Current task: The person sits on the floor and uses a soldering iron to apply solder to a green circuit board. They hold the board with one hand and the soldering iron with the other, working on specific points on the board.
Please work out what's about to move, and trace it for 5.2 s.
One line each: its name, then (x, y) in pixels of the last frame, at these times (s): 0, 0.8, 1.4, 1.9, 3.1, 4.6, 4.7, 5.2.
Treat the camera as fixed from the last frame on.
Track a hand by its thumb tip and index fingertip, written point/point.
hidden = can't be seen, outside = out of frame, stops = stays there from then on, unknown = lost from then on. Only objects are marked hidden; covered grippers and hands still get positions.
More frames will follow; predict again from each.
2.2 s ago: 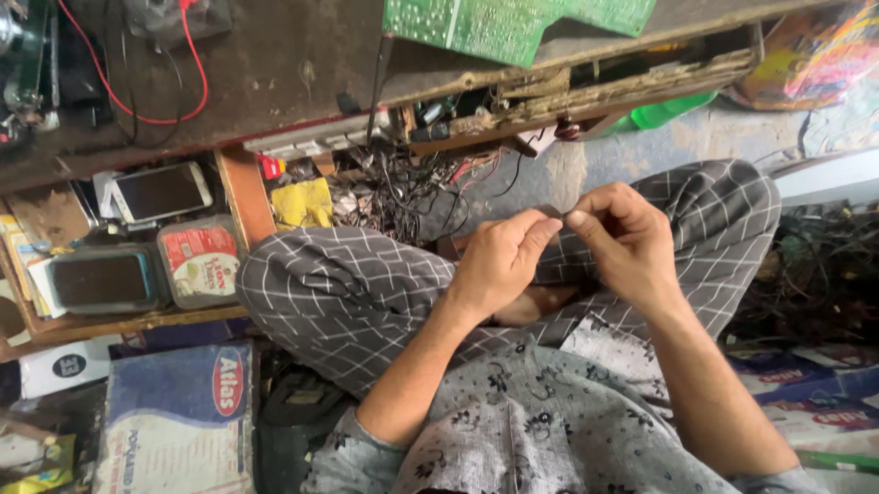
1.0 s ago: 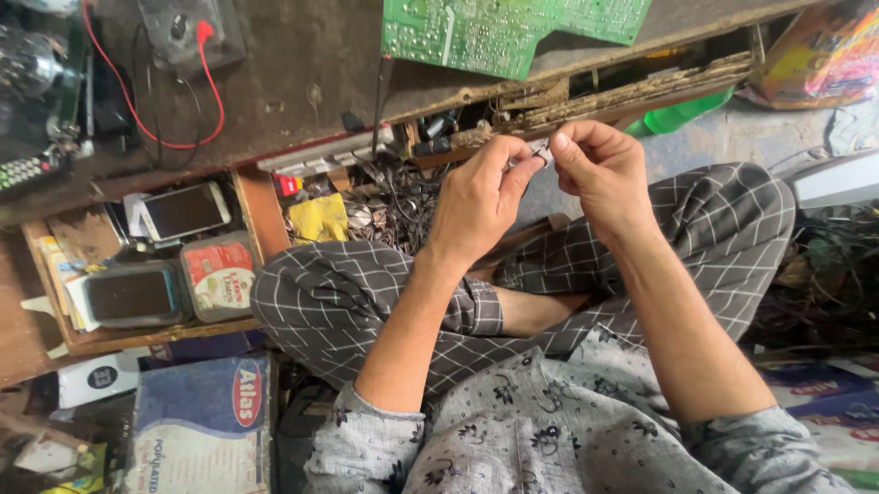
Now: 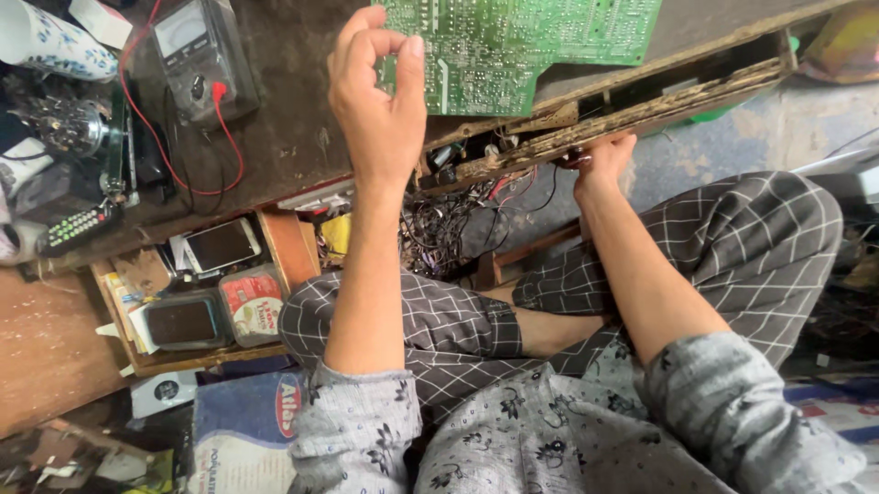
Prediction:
green circuit board: (508, 30) (523, 31) (530, 76) (525, 90) (617, 108) (626, 108) (624, 116) (612, 120)
yellow-handled soldering iron: hidden hidden (611, 155) (639, 123) (646, 143) (634, 189) (630, 188) (614, 181)
left hand: (414, 42)/(402, 45) (431, 126)/(420, 134) (440, 148)/(430, 155) (438, 152)/(427, 157) (495, 127)/(483, 129) (504, 133)/(492, 138) (506, 129)/(494, 135) (511, 119)/(499, 125)
right hand: (601, 107)/(612, 108) (537, 131)/(532, 132) (613, 160)/(596, 164) (615, 157)/(596, 149) (620, 194)/(603, 187) (655, 232)/(672, 207) (652, 229)/(669, 204) (635, 220)/(651, 192)

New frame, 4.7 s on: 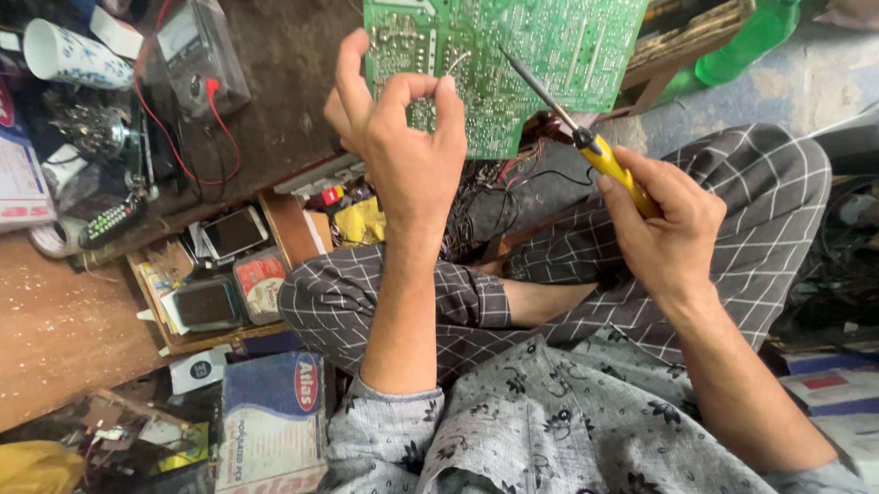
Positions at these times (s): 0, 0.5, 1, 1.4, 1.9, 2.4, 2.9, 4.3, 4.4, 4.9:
yellow-handled soldering iron: (584, 139) (567, 133) (558, 126) (555, 126) (553, 127) (562, 126) (553, 128) stops
short piece of solder wire: (456, 62) (456, 53) (457, 48) (457, 50) (456, 47) (445, 50) (445, 49) stops
left hand: (449, 87)/(437, 93) (454, 77)/(444, 84) (457, 75)/(446, 83) (457, 76)/(450, 83) (457, 75)/(448, 79) (441, 76)/(431, 85) (442, 74)/(432, 82) stops
right hand: (608, 179)/(622, 152) (591, 170)/(603, 141) (584, 164)/(594, 133) (579, 164)/(590, 137) (577, 163)/(588, 135) (586, 161)/(598, 133) (577, 164)/(589, 134) (571, 166)/(582, 136) stops

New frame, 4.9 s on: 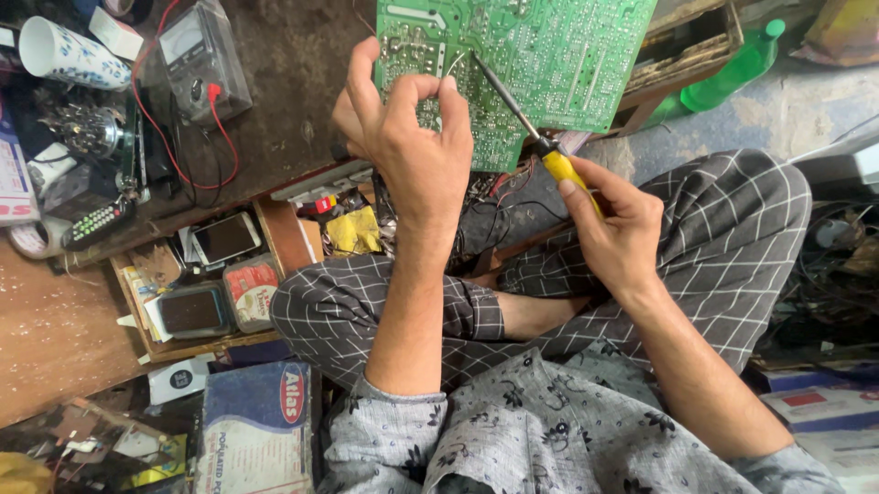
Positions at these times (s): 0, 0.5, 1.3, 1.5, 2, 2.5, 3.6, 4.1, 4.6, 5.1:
yellow-handled soldering iron: (545, 148) (546, 146) (542, 146) (543, 145) (544, 147) (602, 123) (551, 130) (547, 131) (545, 132) (554, 129)
short piece of solder wire: (455, 63) (459, 62) (459, 62) (455, 58) (449, 58) (434, 55) (451, 46) (452, 51) (454, 51) (436, 51)
left hand: (452, 90)/(441, 96) (458, 91)/(453, 99) (459, 90)/(451, 95) (453, 82)/(443, 93) (447, 85)/(434, 92) (430, 78)/(422, 85) (449, 71)/(436, 78) (451, 76)/(439, 81) (452, 77)/(443, 81) (431, 74)/(420, 80)
right hand: (567, 182)/(575, 156) (566, 183)/(577, 156) (564, 184)/(566, 161) (564, 182)/(568, 158) (566, 183)/(572, 158) (620, 166)/(624, 141) (574, 167)/(588, 135) (570, 171)/(583, 140) (566, 172)/(578, 141) (574, 169)/(587, 139)

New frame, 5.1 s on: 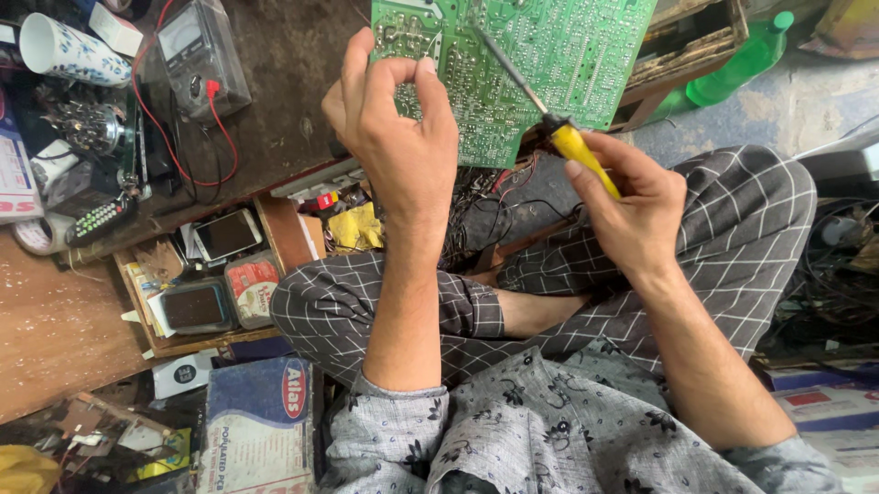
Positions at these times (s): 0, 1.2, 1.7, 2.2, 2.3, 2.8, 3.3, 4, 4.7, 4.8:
yellow-handled soldering iron: (554, 125) (544, 128) (590, 114) (560, 127) (558, 125) (553, 122) (555, 125) (669, 83) (681, 30) (689, 58)
short piece of solder wire: (433, 45) (433, 48) (431, 51) (431, 54) (430, 54) (431, 57) (431, 56) (430, 51) (428, 59) (423, 61)
left hand: (428, 69)/(417, 75) (427, 72)/(418, 78) (426, 73)/(419, 82) (427, 77)/(415, 84) (427, 80)/(415, 87) (428, 81)/(419, 91) (427, 80)/(416, 88) (424, 74)/(413, 81) (422, 85)/(411, 92) (417, 84)/(406, 91)
right hand: (573, 166)/(587, 135) (564, 170)/(577, 139) (606, 159)/(621, 127) (586, 170)/(597, 141) (587, 168)/(595, 137) (581, 166)/(588, 139) (585, 165)/(594, 135) (664, 143)/(677, 119) (640, 85)/(641, 71) (655, 107)/(654, 97)

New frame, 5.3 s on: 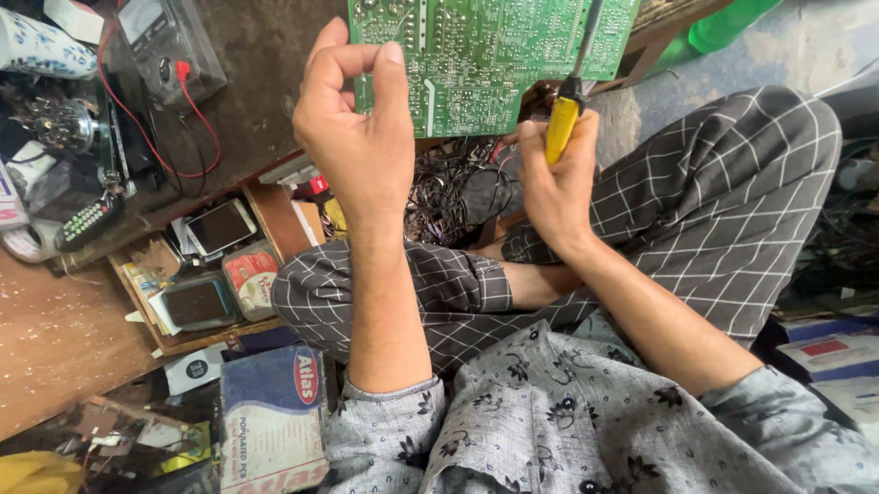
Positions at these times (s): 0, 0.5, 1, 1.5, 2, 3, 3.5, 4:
green circuit board: (492, 34) (494, 28) (503, 28) (498, 25) outside outside outside outside
yellow-handled soldering iron: (570, 91) (577, 72) (587, 58) (585, 54) (580, 61) (572, 76) (574, 80) (579, 77)
left hand: (390, 51)/(380, 55) (375, 36)/(374, 45) (310, 117)/(306, 76) (531, 199)/(516, 62) unknown
right hand: (529, 125)/(555, 123) (518, 118)/(549, 112) (523, 108)/(557, 98) (522, 104)/(556, 88) (540, 122)/(567, 109) (513, 121)/(540, 101) (517, 121)/(548, 106) (520, 120)/(553, 99)

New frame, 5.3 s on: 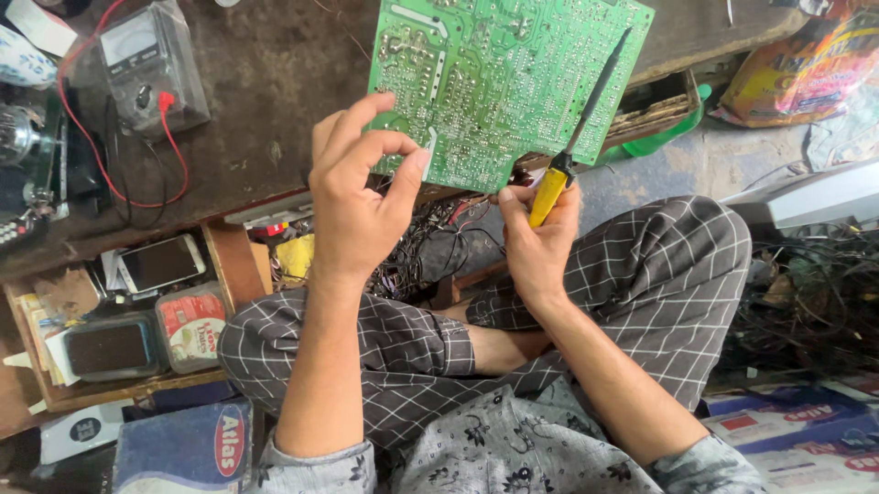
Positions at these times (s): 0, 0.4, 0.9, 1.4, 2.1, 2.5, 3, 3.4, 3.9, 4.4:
green circuit board: (505, 75) (510, 77) (517, 75) (518, 76) (486, 75) (497, 72) (497, 83) (485, 78) (455, 98) (473, 93)
yellow-handled soldering iron: (562, 165) (596, 173) (598, 218) (611, 139) (628, 143) (595, 180) (588, 182) (625, 242) (605, 170) (584, 173)
short piece of solder wire: hidden (438, 141) (450, 137) (453, 137) (432, 125) (441, 121) (438, 106) (426, 106) (418, 113) (435, 114)
worn wooden drawer: (639, 113) (639, 113) (639, 113) (639, 113) (639, 113) (604, 126) (589, 135) (581, 155) stops
left hand: (418, 162)/(406, 157) (431, 159)/(418, 159) (442, 156)/(429, 159) (444, 157)/(432, 158) (419, 144)/(406, 144) (425, 143)/(412, 143) (421, 127)/(410, 130) (412, 127)/(397, 129) (400, 142)/(388, 145) (426, 141)/(413, 141)
right hand: (507, 192)/(536, 182) (576, 218)/(606, 191) (608, 256)/(630, 229) (593, 177)/(611, 164) (599, 175)/(618, 164) (539, 173)/(555, 191) (529, 173)/(546, 188) (573, 238)/(584, 245) (560, 196)/(575, 193) (591, 208)/(617, 177)

